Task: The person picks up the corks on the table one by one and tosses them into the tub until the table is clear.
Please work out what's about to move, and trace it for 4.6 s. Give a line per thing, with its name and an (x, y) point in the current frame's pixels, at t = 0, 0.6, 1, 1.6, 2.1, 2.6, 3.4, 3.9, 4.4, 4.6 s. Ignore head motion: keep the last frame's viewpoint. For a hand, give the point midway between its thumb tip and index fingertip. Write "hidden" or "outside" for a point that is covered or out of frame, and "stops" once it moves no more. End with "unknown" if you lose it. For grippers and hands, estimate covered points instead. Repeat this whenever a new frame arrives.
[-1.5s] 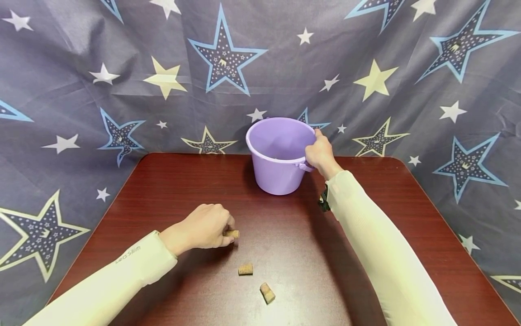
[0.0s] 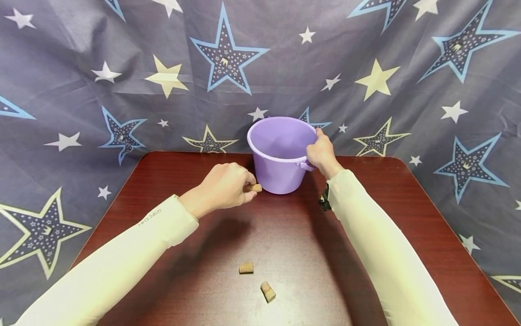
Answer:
small brown cork: (256, 188) (262, 171) (265, 163) (270, 152) (273, 147) (277, 145) hidden hidden hidden hidden
left hand: (248, 191) (254, 175) (256, 167) (261, 157) (264, 151) (269, 149) (268, 149) (267, 146) (262, 155) (261, 159)

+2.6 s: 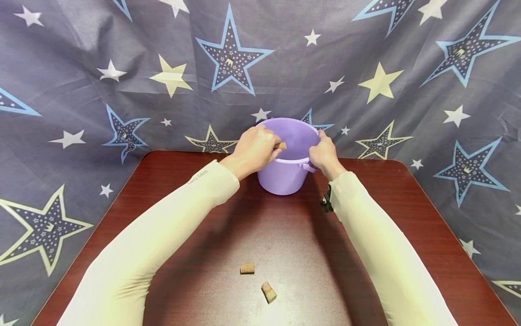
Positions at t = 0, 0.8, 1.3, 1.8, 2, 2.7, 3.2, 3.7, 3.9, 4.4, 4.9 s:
left hand: (273, 149) (271, 150) (270, 147) (265, 156) (264, 160) (259, 170) (257, 181) (257, 192) (256, 197) (256, 212) (252, 227)

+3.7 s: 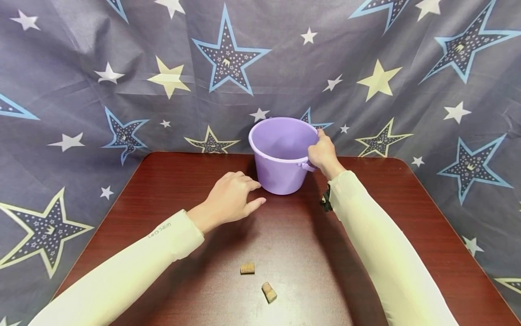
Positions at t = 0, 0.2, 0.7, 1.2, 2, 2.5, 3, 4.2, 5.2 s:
small brown cork: (247, 269) (247, 269) (247, 269) (247, 269) (247, 269) (247, 269) (248, 269) (249, 253) (258, 218)
left hand: (256, 192) (255, 197) (255, 212) (251, 227) (244, 257) (242, 267) (239, 272) (239, 256) (248, 222)

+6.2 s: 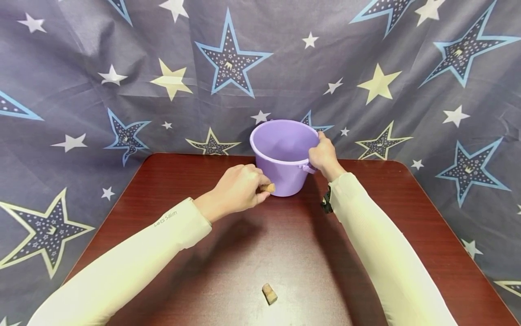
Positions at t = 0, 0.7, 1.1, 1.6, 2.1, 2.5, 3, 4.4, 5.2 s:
small brown cork: (269, 187) (274, 166) (276, 159) (276, 152) (277, 150) (281, 149) hidden hidden hidden
left hand: (259, 192) (267, 170) (268, 162) (268, 154) (269, 152) (271, 150) (271, 152) (268, 172) (264, 196)

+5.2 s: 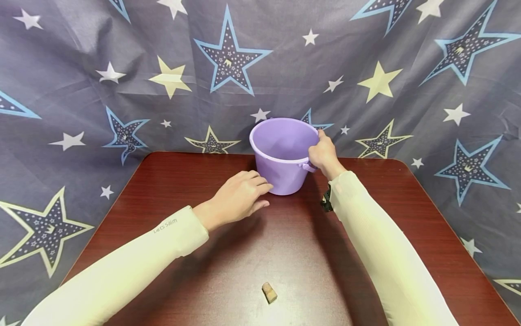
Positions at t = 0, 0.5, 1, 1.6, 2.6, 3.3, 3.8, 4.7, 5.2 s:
light tan cork: (269, 292) (269, 292) (269, 292) (269, 292) (269, 292) (269, 292) (270, 291) (273, 279) (275, 256)
left hand: (264, 195) (265, 209) (264, 222) (263, 241) (267, 277) (264, 290) (262, 291) (263, 279) (265, 258)

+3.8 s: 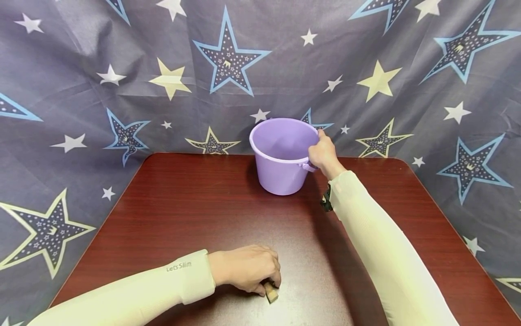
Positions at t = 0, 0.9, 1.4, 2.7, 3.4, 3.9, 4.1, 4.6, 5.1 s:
light tan cork: (270, 292) (273, 279) (276, 256) (277, 204) (277, 181) (279, 167) (279, 161) (281, 152) (281, 148)
left hand: (262, 291) (263, 279) (265, 258) (267, 206) (269, 183) (270, 169) (271, 164) (272, 155) (271, 153)

